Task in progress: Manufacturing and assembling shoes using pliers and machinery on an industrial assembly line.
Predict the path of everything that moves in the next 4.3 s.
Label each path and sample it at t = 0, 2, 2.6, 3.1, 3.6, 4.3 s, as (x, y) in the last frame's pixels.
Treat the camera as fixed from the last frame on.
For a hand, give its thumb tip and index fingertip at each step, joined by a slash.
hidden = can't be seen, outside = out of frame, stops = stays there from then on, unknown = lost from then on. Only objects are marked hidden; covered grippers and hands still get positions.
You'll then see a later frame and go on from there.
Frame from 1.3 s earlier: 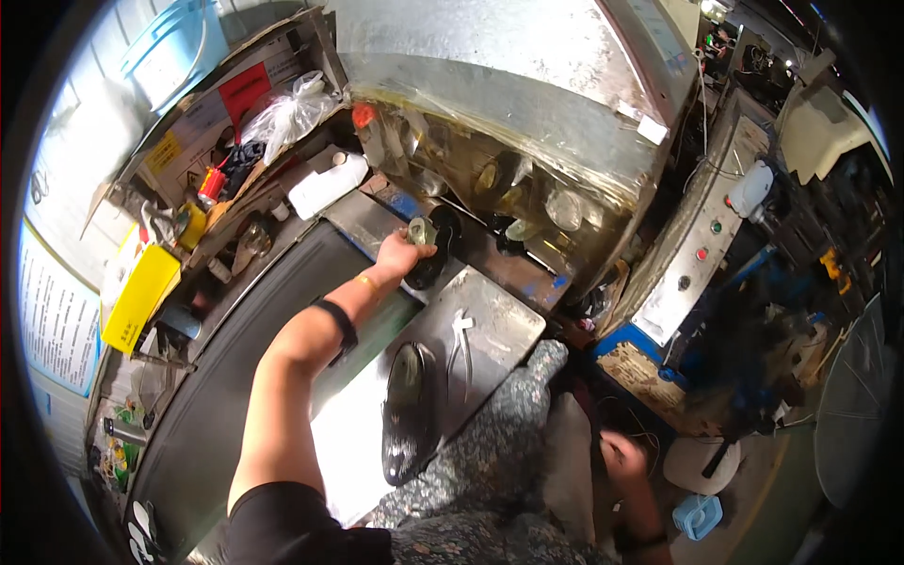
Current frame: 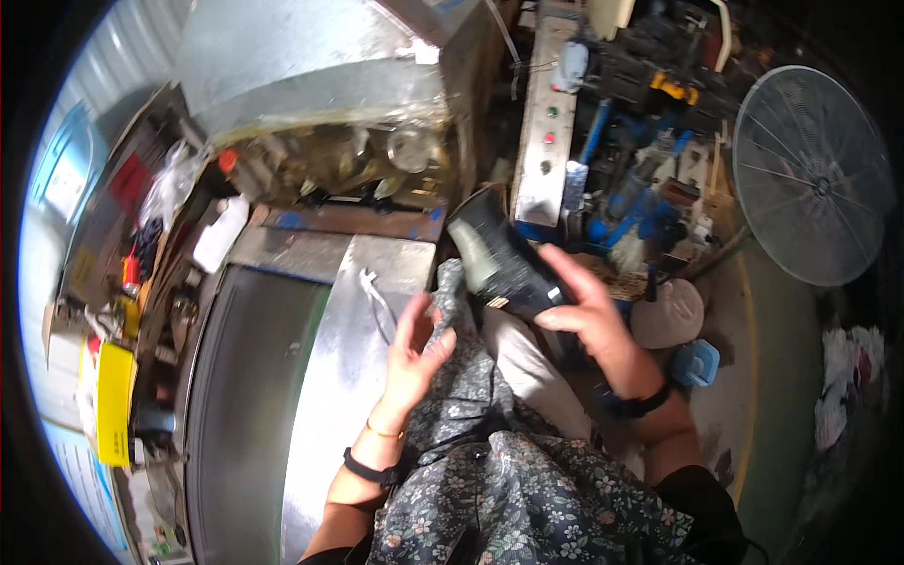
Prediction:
black shoe on a last with white insole: (506, 258) hidden (691, 110) stops
left hand: (443, 337)/(429, 305) (275, 525)/(261, 529) unknown
right hand: (550, 323)/(545, 257) (626, 137)/(624, 123) outside/(501, 550) unknown

